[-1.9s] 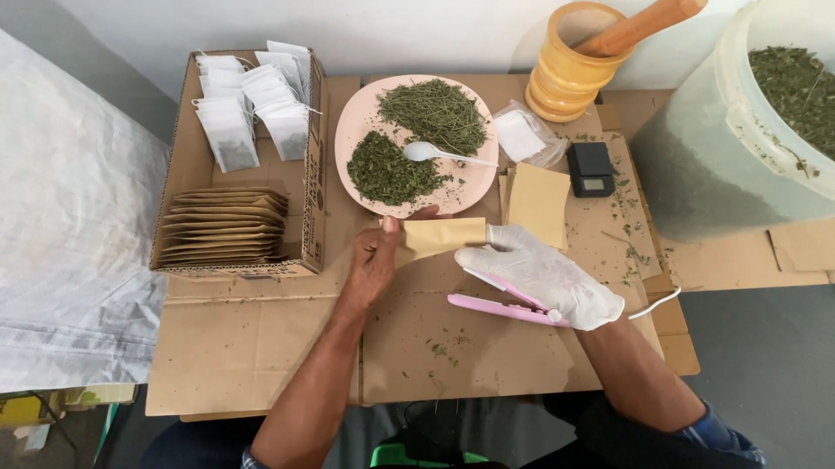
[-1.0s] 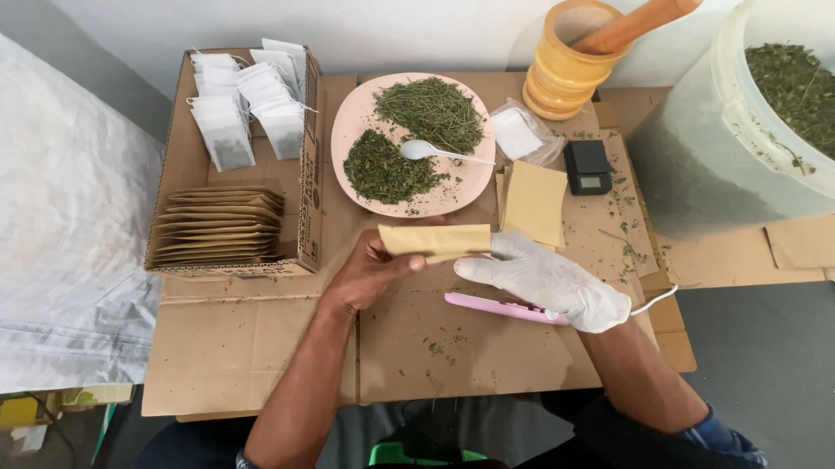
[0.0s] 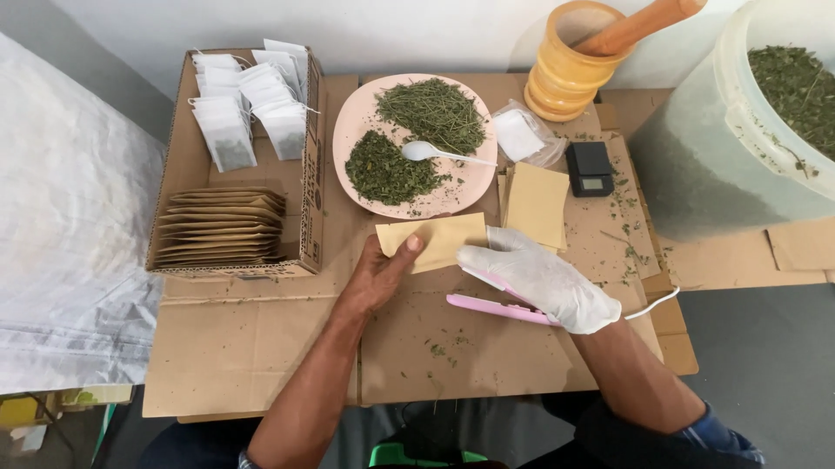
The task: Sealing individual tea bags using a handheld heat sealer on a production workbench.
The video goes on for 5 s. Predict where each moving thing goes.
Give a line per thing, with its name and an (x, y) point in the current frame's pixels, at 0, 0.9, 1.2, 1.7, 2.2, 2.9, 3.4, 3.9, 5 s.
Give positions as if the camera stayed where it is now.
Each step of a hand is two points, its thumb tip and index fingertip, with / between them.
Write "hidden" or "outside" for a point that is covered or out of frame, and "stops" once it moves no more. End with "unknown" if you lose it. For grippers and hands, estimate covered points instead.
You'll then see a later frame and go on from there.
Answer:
brown paper sachet: (437, 241) (431, 225) (426, 219) (447, 258) (445, 269) (453, 278) (448, 285) (439, 272) (437, 282)
left hand: (427, 241)/(435, 237) (433, 237)/(443, 220) (424, 231)/(437, 210) (397, 244)/(435, 224) (434, 244)/(435, 236) (429, 241)/(434, 228) (426, 240)/(428, 235) (417, 228)/(421, 222) (429, 245)/(434, 234)
right hand: (475, 254)/(465, 247) (474, 228)/(482, 195) (462, 234)/(475, 203) (473, 241)/(481, 233) (457, 247)/(460, 221) (469, 243)/(461, 233) (463, 249)/(449, 237) (461, 250)/(450, 225) (464, 256)/(451, 239)

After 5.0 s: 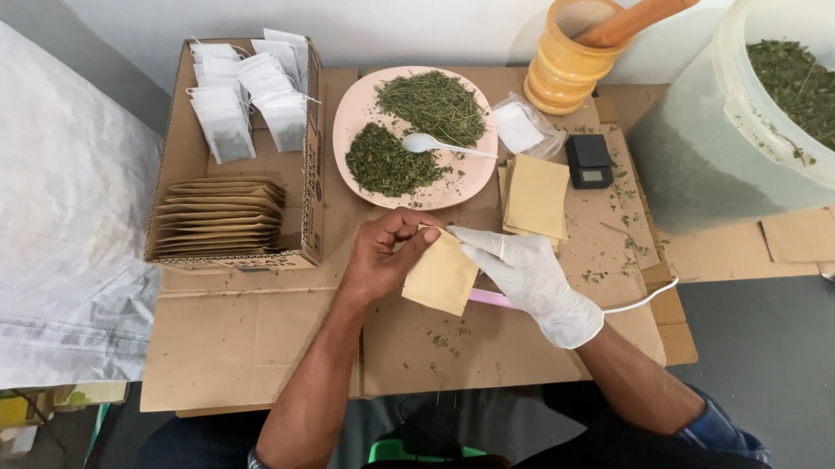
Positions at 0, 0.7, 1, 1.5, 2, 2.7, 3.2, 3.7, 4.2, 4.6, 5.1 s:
brown paper sachet: (441, 272) (470, 230) (436, 199) (433, 198) (454, 226) (470, 233) (468, 233) (469, 235) (468, 236) (470, 235) (461, 252)
pink handheld heat sealer: (493, 297) (493, 297) (493, 297) (505, 287) (528, 232) (523, 218) (519, 215) (522, 214) (524, 218) (525, 212) (500, 227)
left hand: (433, 235)/(438, 224) (453, 267)/(461, 235) (423, 225)/(425, 211) (424, 222)/(423, 209) (448, 246)/(450, 234) (458, 249)/(461, 240) (463, 246)/(467, 234) (459, 247)/(465, 233) (454, 250)/(460, 236) (443, 234)/(457, 224) (446, 248)/(437, 191)
right hand: (468, 246)/(455, 230) (501, 211)/(499, 197) (514, 254)/(526, 210) (508, 313)/(514, 273) (508, 257)/(524, 202) (507, 245)/(516, 208) (509, 240)/(514, 211) (508, 238)/(516, 208) (508, 242)/(514, 213) (506, 237)/(514, 209) (487, 249)/(491, 226)

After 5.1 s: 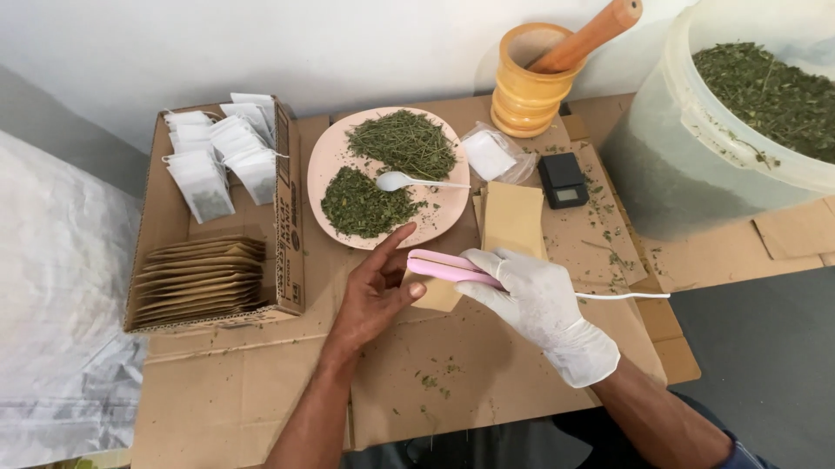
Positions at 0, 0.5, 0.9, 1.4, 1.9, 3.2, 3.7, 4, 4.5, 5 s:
brown paper sachet: (437, 288) (425, 308) (427, 304) (424, 300) (423, 299) (423, 297) (424, 295) (427, 291) (432, 281) (433, 281)
left hand: (421, 285)/(408, 228) (422, 281)/(421, 246) (420, 281)/(420, 250) (416, 280)/(417, 253) (416, 274)/(419, 252) (414, 277)/(418, 254) (416, 276)/(419, 251) (423, 282)/(419, 248) (432, 288)/(436, 260) (432, 293)/(437, 268)
right hand: (460, 284)/(463, 259) (454, 287)/(458, 260) (455, 287)/(458, 260) (454, 284)/(456, 260) (454, 282)/(457, 257) (454, 283)/(457, 258) (453, 284)/(454, 258) (450, 283)/(453, 258) (454, 270)/(451, 267) (457, 267)/(451, 283)

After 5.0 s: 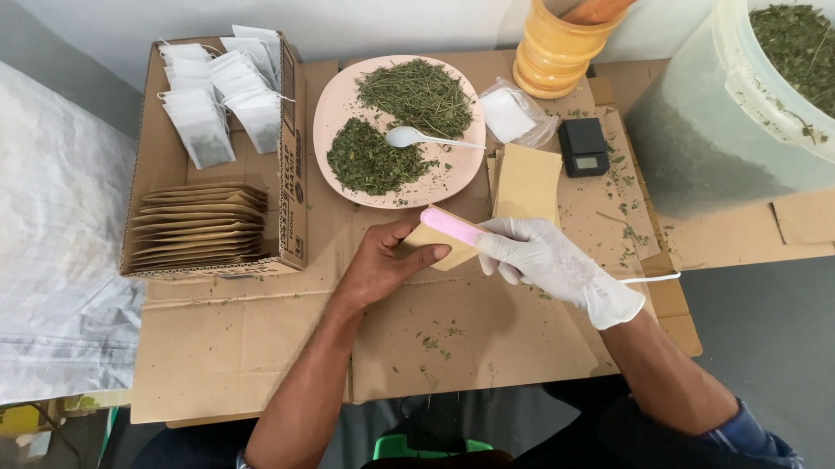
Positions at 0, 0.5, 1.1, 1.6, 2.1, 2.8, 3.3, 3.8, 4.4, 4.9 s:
brown paper sachet: (444, 244) (445, 247) (447, 251) (440, 248) (436, 243) (425, 247) (418, 246) (418, 247) (425, 233) (431, 235)
pink handheld heat sealer: (467, 232) (469, 234) (469, 233) (468, 225) (466, 218) (459, 220) (456, 221) (453, 219) (454, 210) (460, 213)
left hand: (441, 256)/(449, 230) (448, 256)/(448, 247) (445, 249)/(443, 249) (426, 223)/(430, 243) (412, 224)/(428, 222) (402, 205)/(419, 209) (407, 211)/(420, 212) (411, 213)/(419, 206) stops
right hand: (471, 230)/(462, 247) (475, 236)/(462, 245) (474, 235)/(462, 242) (466, 231)/(469, 221) (468, 230)/(476, 203) (458, 232)/(465, 207) (450, 233)/(462, 208) (444, 232)/(463, 208) (451, 228)/(466, 197) (463, 232)/(474, 203)

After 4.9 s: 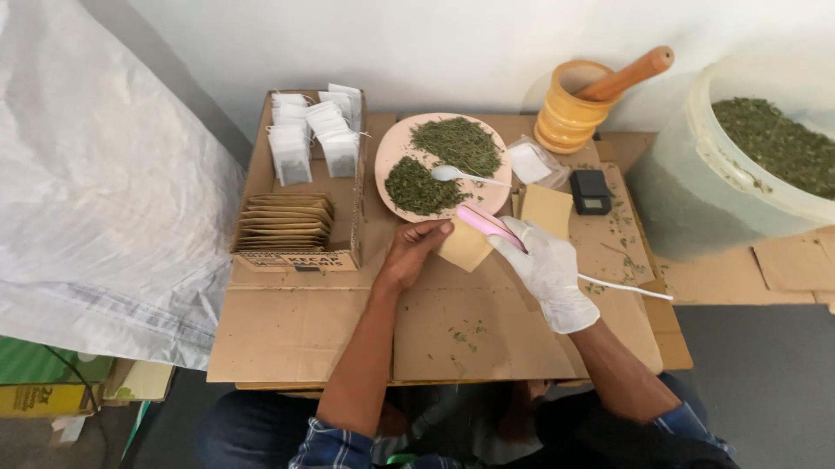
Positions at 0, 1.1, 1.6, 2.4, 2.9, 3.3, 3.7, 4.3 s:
right hand: (493, 241)/(502, 220) (494, 240)/(504, 218) (492, 240)/(503, 216) (494, 239)/(503, 217) (499, 226)/(500, 225) (503, 227)/(498, 237) stops

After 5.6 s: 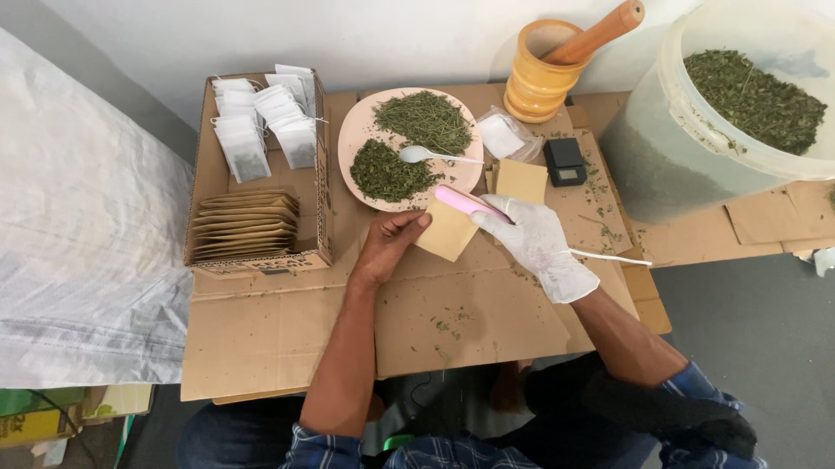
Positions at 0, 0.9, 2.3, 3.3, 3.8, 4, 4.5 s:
brown paper sachet: (447, 229) (441, 239) (281, 192) (302, 169) hidden hidden hidden
pink handheld heat sealer: (472, 206) (468, 209) (485, 225) (474, 255) stops
left hand: (428, 216)/(437, 209) (418, 231)/(431, 220) (253, 192)/(270, 175) (305, 199)/(295, 176) (319, 208)/(304, 177) (335, 205)/(313, 188) (334, 212)/(307, 185)
right hand: (470, 215)/(479, 199) (467, 218)/(474, 198) (480, 243)/(492, 208) (474, 279)/(480, 238) stops

